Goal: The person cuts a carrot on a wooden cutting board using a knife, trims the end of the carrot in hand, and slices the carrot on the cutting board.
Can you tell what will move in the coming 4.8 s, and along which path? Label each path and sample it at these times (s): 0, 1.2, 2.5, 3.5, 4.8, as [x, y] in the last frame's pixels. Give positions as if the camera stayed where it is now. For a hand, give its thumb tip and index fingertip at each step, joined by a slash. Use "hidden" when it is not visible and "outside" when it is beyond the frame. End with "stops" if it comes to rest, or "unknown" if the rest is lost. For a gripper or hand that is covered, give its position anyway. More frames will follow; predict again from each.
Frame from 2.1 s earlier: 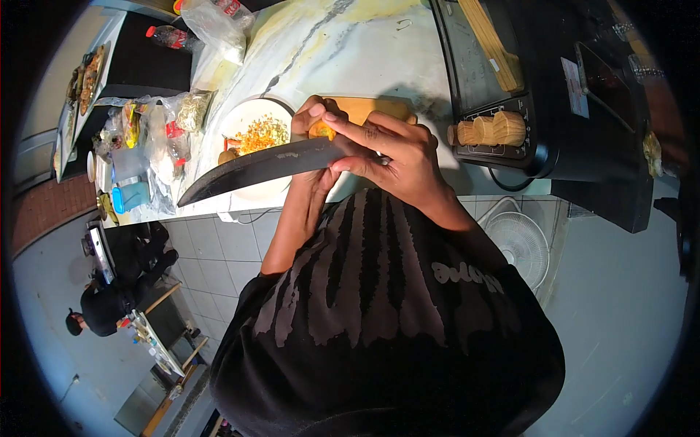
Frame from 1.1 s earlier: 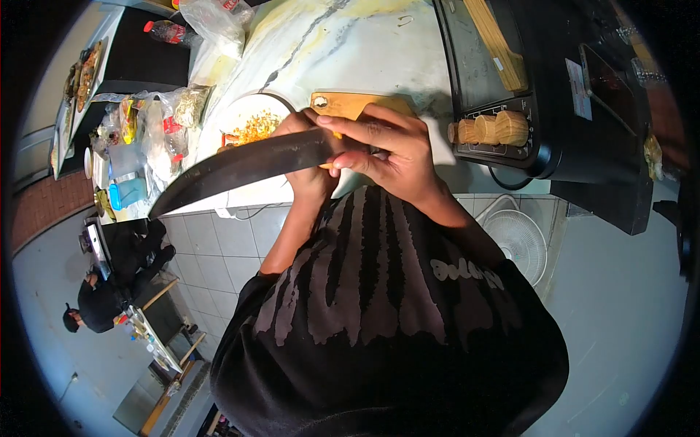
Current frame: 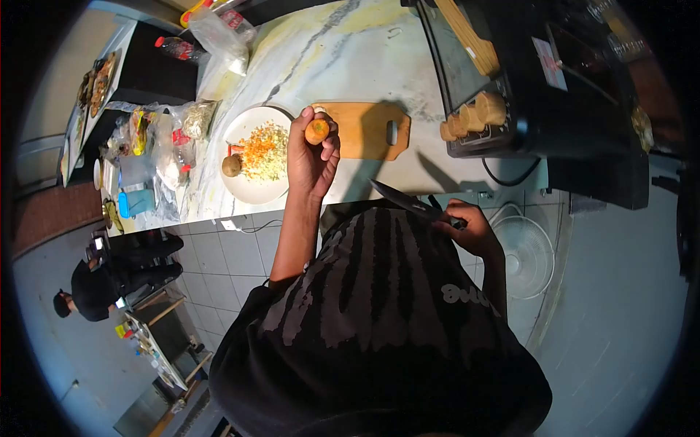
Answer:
large kitchen knife: [416, 204] [259, 333] [288, 377] [326, 349] [370, 266]
orange carrot: [317, 130] [267, 301] [298, 355] [281, 339] [271, 295]
left hand: [304, 104]/[315, 113] [248, 272]/[259, 288] [295, 339]/[293, 351] [267, 322]/[275, 334] [255, 295]/[263, 278]
right hand: [437, 222]/[442, 216] [285, 335]/[254, 312] [309, 379]/[291, 371] [332, 362]/[324, 338] [368, 278]/[362, 270]

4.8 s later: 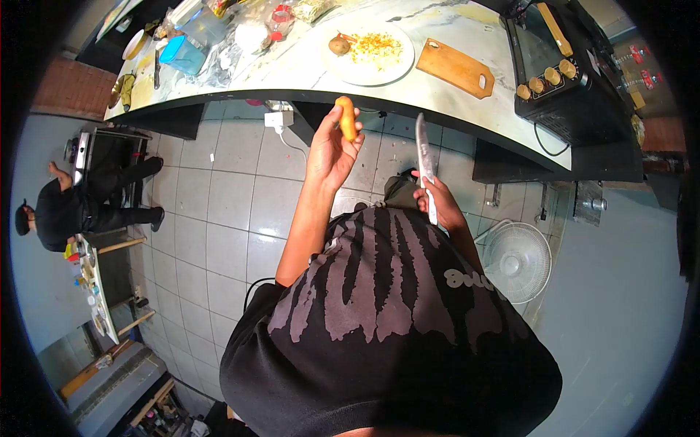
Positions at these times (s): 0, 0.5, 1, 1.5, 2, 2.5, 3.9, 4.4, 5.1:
large kitchen knife: [425, 164] [428, 163] [456, 168] [484, 170] [499, 148] [445, 86] [446, 80] [446, 86] [448, 79]
orange carrot: [347, 117] [378, 117] [427, 104] [424, 80] [446, 55] [438, 62] [432, 64] [434, 63] [430, 56]
left hand: [332, 105]/[347, 96] [371, 102]/[376, 90] [427, 94]/[424, 93] [431, 75]/[429, 69] [450, 57]/[457, 44] [446, 69]/[451, 62] [438, 69]/[445, 61] [440, 67]/[448, 60] [435, 56]/[438, 49]
right hand: [423, 174]/[412, 172] [429, 189]/[428, 177] [461, 195]/[460, 183] [482, 191]/[473, 207] [489, 166]/[486, 163] [442, 127]/[448, 108] [440, 123]/[456, 93] stops

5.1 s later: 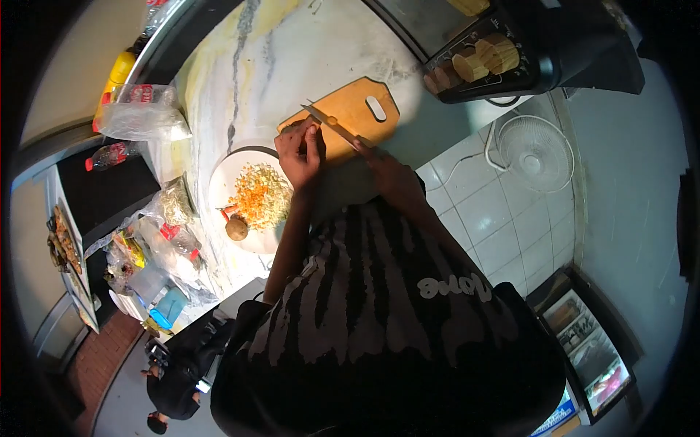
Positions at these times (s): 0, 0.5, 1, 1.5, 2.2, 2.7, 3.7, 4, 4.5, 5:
large kitchen knife: [342, 131] [357, 143] [364, 158] [371, 135] [352, 142] [351, 139] [357, 144] [360, 144] [348, 140] [360, 136]
orange carrot: [313, 125] [304, 99] [296, 107] stops
small round carrot piece: [331, 120] [336, 133] [332, 137] [329, 142] [339, 141] [338, 138] hidden hidden [333, 142] [334, 141]
left hand: [315, 126]/[310, 117] [306, 100]/[309, 91] [337, 141]/[335, 133] [333, 145]/[326, 136] [343, 141]/[336, 151] [342, 141]/[335, 149] [327, 127]/[316, 128] [361, 91]/[348, 72] [332, 150]/[325, 143] [340, 146]/[329, 135]
right hand: [372, 165]/[359, 139] [386, 166]/[378, 141] [391, 169]/[381, 146] [394, 166]/[387, 134] [383, 173]/[366, 151] [386, 171]/[368, 145] [388, 169]/[367, 144] [386, 164]/[365, 140] [386, 167]/[368, 144] [385, 160]/[372, 138]

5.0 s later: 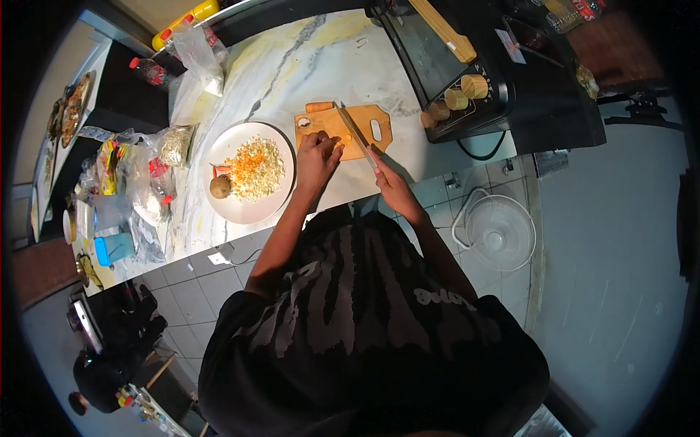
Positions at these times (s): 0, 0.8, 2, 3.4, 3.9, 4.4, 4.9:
large kitchen knife: [361, 142] [345, 146] [342, 146] [340, 147] stops
right hand: [375, 167]/[369, 148] [365, 180]/[357, 161] [360, 184]/[354, 161] [359, 183]/[351, 161] [358, 185]/[350, 166] [357, 180]/[350, 159] [359, 187]/[349, 164]

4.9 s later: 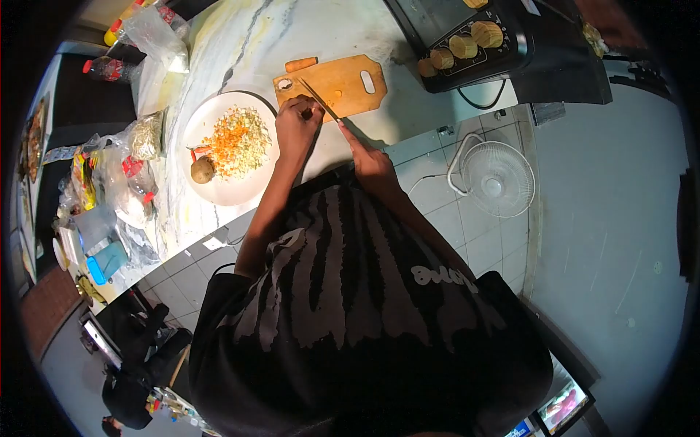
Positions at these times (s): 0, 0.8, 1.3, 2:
large kitchen knife: [328, 109] [330, 115] [338, 126] [359, 125]
small round carrot piece: [317, 103] [319, 104] [319, 104] [314, 86]
left hand: [317, 106]/[313, 103] [315, 121]/[320, 100] [322, 110]/[321, 103] [308, 90]/[311, 82]
right hand: [357, 147]/[344, 124] [359, 150]/[349, 125] [358, 149]/[349, 128] [381, 162]/[377, 147]

